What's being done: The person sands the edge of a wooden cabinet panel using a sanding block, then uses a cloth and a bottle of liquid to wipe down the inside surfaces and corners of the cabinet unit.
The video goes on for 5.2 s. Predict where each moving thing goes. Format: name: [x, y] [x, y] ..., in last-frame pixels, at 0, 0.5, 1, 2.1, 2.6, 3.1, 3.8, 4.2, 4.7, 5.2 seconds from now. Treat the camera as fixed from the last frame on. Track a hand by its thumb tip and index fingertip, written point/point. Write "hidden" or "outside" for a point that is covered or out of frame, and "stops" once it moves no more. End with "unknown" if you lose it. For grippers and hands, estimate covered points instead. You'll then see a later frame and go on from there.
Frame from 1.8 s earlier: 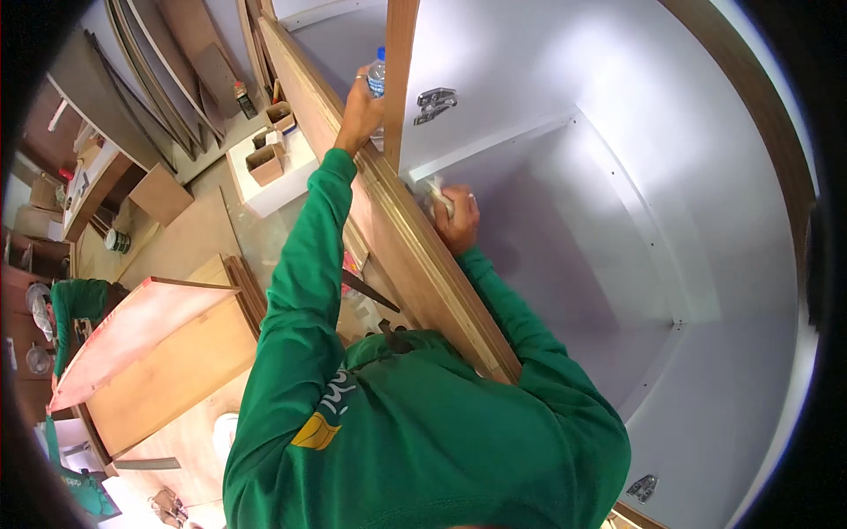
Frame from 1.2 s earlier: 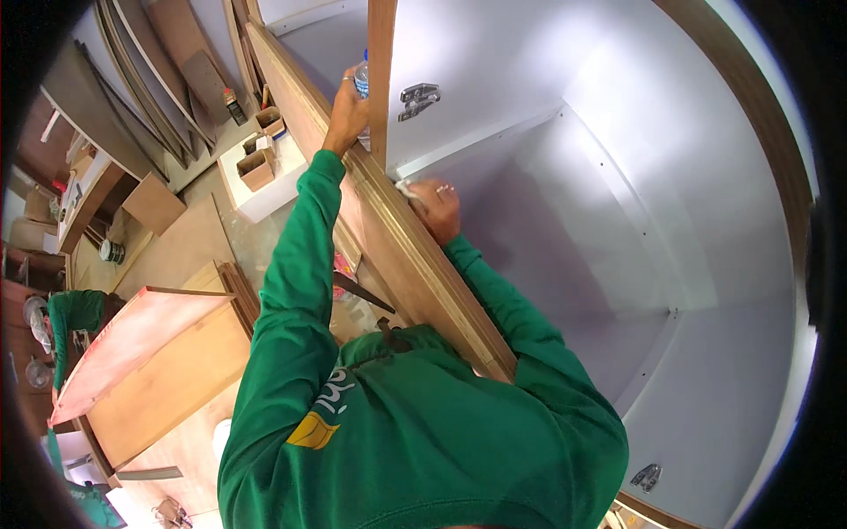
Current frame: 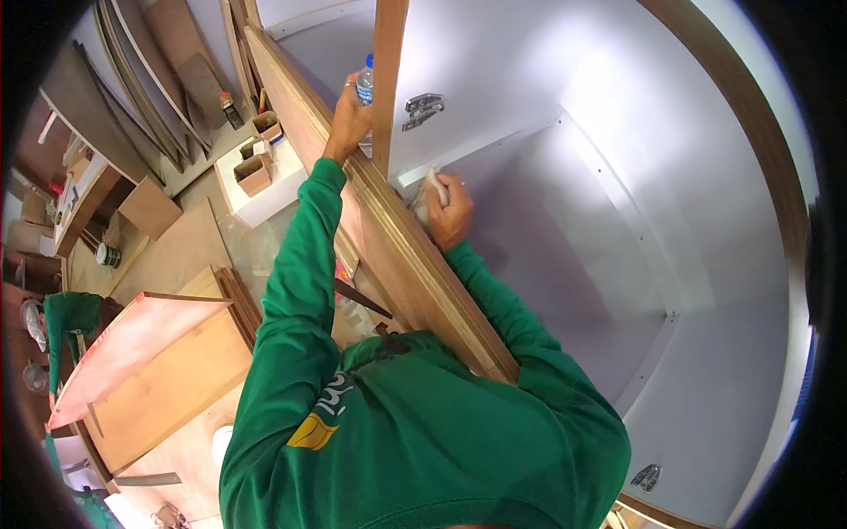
clear plastic bottle with blue cap: [365, 98] [355, 101] [364, 97] [362, 96] [356, 96] [360, 97] [364, 101] [376, 99] [371, 101] [387, 100]
white wiping cloth: [429, 194] [414, 196] [422, 194] [409, 201] [423, 199] [440, 194] [405, 175] [431, 174] [406, 180] [448, 182]
right hand: [424, 189]/[430, 181] [420, 187]/[426, 180] [417, 189]/[423, 179] [405, 199]/[407, 192] [416, 202]/[420, 193] [438, 177]/[445, 169] [410, 174]/[406, 167] [414, 168]/[411, 164] [400, 177]/[399, 172] [427, 162]/[430, 157]

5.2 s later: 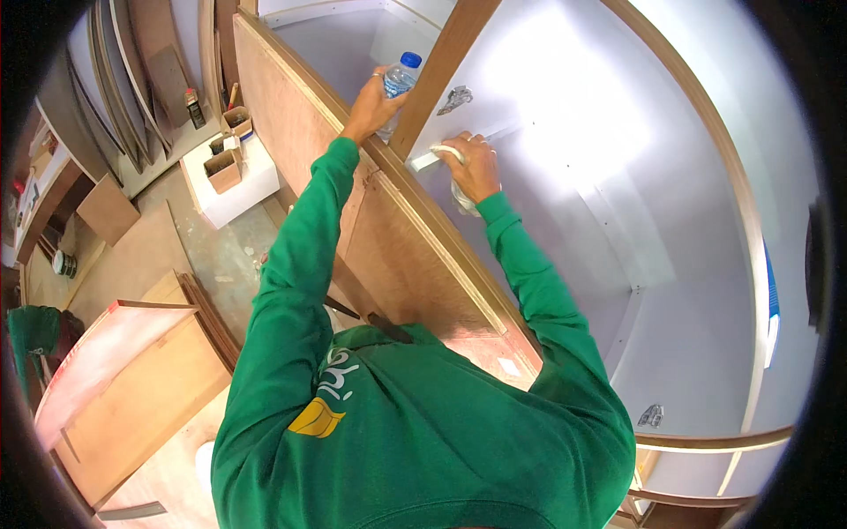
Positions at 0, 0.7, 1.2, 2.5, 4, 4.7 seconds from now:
white wiping cloth: [455, 172] [425, 163] [435, 163] [428, 167] [461, 188] [423, 166]
left hand: [408, 92]/[392, 71] [414, 98]/[399, 73] [419, 105]/[404, 78] [420, 105]/[410, 78] [419, 98]/[412, 76] [414, 100]/[404, 80]
right hand: [437, 153]/[438, 148] [417, 160]/[419, 159] [423, 157]/[430, 159] [413, 166]/[422, 158] [463, 159]/[470, 159] [421, 163]/[428, 155]

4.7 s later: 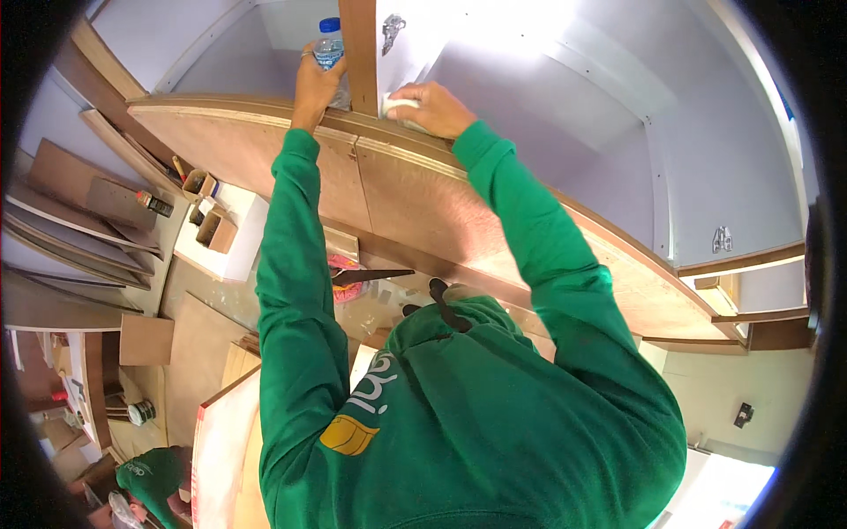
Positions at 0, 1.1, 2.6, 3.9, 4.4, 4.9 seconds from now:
clear plastic bottle with blue cap: [331, 62] [335, 62] [332, 66] [321, 65] [320, 67] [311, 69]
white wiping cloth: [400, 107] [400, 108] [413, 119] [402, 104] [400, 111] [452, 133]
left hand: [354, 54]/[332, 43] [358, 55]/[335, 42] [360, 58]/[335, 45] [344, 68]/[333, 52] [347, 67]/[326, 50] [338, 59]/[309, 48]
right hand: [397, 106]/[398, 95] [389, 112]/[390, 103] [410, 123]/[406, 118] [400, 98]/[399, 88] [396, 113]/[393, 107] [434, 96]/[434, 101]

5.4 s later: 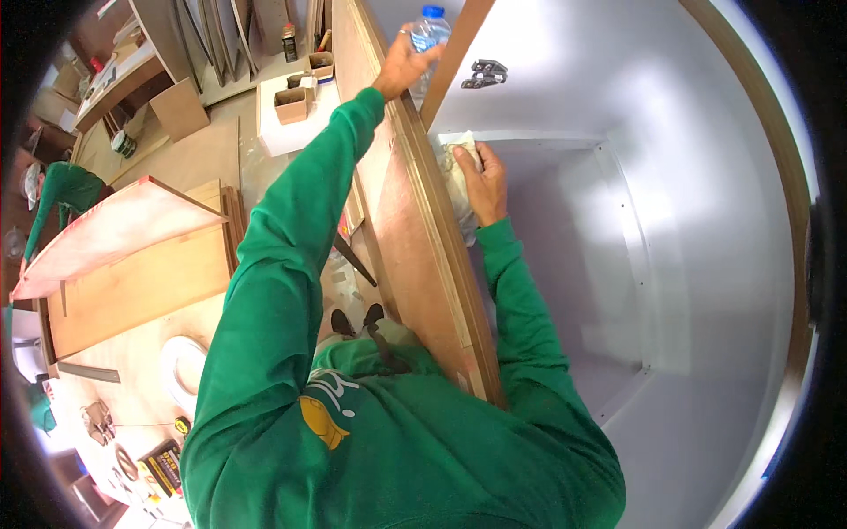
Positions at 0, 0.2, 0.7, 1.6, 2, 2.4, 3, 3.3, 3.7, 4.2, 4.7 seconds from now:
clear plastic bottle with blue cap: [427, 50] [405, 37] [285, 171] [300, 258] [306, 263] [308, 264] [310, 270] [302, 275] [323, 266] stops
white wiping cloth: [458, 179] [459, 177] [464, 179] [441, 131] [468, 134] [467, 134] [446, 130] [460, 130] [567, 132] [536, 154] [543, 159]
left hand: [442, 48]/[427, 29] [423, 26]/[413, 12] [299, 165]/[285, 141] [314, 256]/[295, 235] [322, 262]/[301, 239] [325, 266]/[300, 235] [325, 272]/[307, 248] [319, 274]/[302, 253] [337, 269]/[319, 243] stops
right hand: [456, 149]/[454, 148] [464, 147]/[463, 146] [482, 149]/[475, 143] [444, 136]/[446, 129] [453, 132]/[458, 126] [452, 131]/[455, 126] [445, 130]/[449, 126] [465, 131]/[470, 126] [560, 127]/[563, 125] [563, 134]/[563, 136] [569, 137]/[569, 139]

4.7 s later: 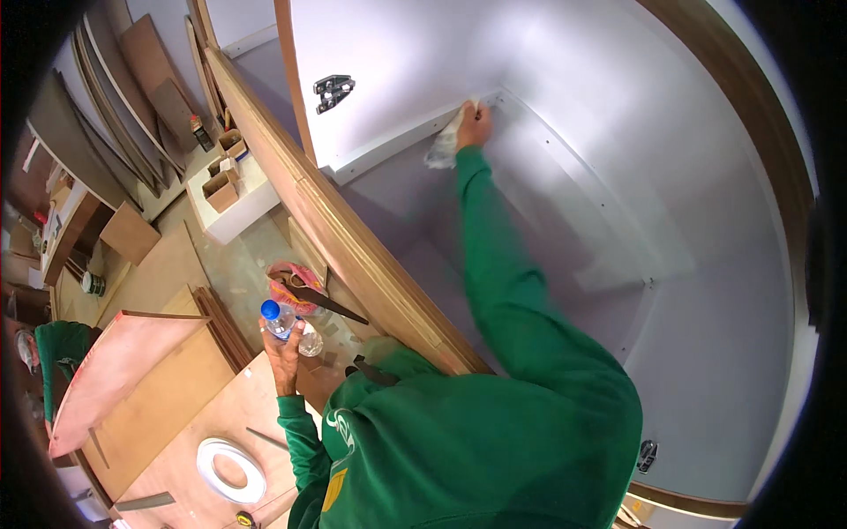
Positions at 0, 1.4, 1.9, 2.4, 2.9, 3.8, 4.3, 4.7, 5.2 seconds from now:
clear plastic bottle with blue cap: [288, 327] [298, 318] [305, 313] [309, 288] [292, 320] [310, 296] [318, 295] [319, 297] [312, 294]
white wiping cloth: [449, 139] [478, 125] [473, 133] [481, 133] [483, 113] [484, 94] [487, 105] [483, 115] [471, 126]
left hand: [300, 325]/[280, 312] [312, 316]/[288, 299] [315, 312]/[296, 296] [326, 292]/[307, 277] [304, 317]/[283, 304] [327, 302]/[308, 283] [332, 303]/[312, 282] [335, 301]/[316, 284] [327, 301]/[309, 283]
right hand: [462, 107]/[464, 108] [483, 89]/[486, 89] [477, 89]/[480, 91] [485, 88]/[488, 92] [505, 77]/[508, 83] [481, 94]/[486, 90] [482, 92]/[489, 89] [490, 88]/[496, 86] [479, 99]/[484, 91]

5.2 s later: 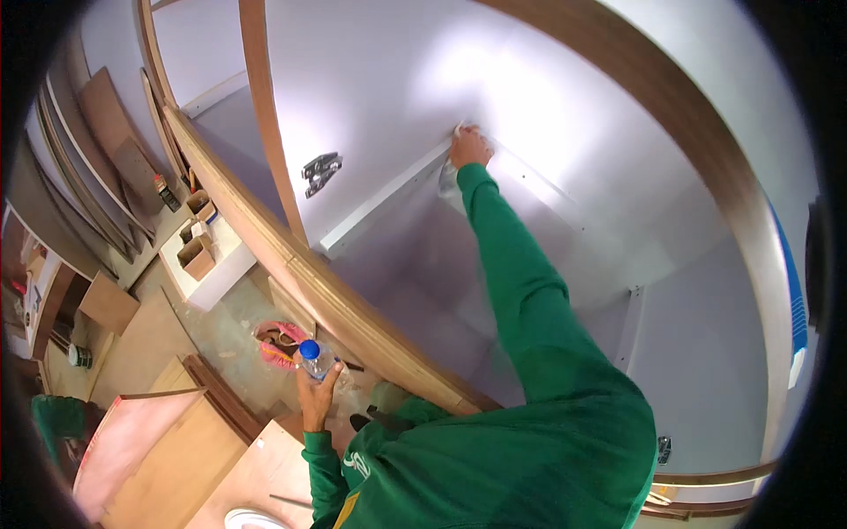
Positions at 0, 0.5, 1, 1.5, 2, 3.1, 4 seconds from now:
clear plastic bottle with blue cap: [320, 362] [311, 369] [299, 379] [290, 385] [307, 384] [321, 394] [331, 378]
white wiping cloth: [450, 168] [455, 181] [444, 181] [462, 163] [454, 143] [443, 148] [455, 158]
left hand: [337, 368]/[315, 352] [328, 371]/[301, 355] [316, 378]/[290, 363] [309, 383]/[282, 367] [329, 381]/[301, 362] [340, 393]/[312, 375] [352, 381]/[323, 359]

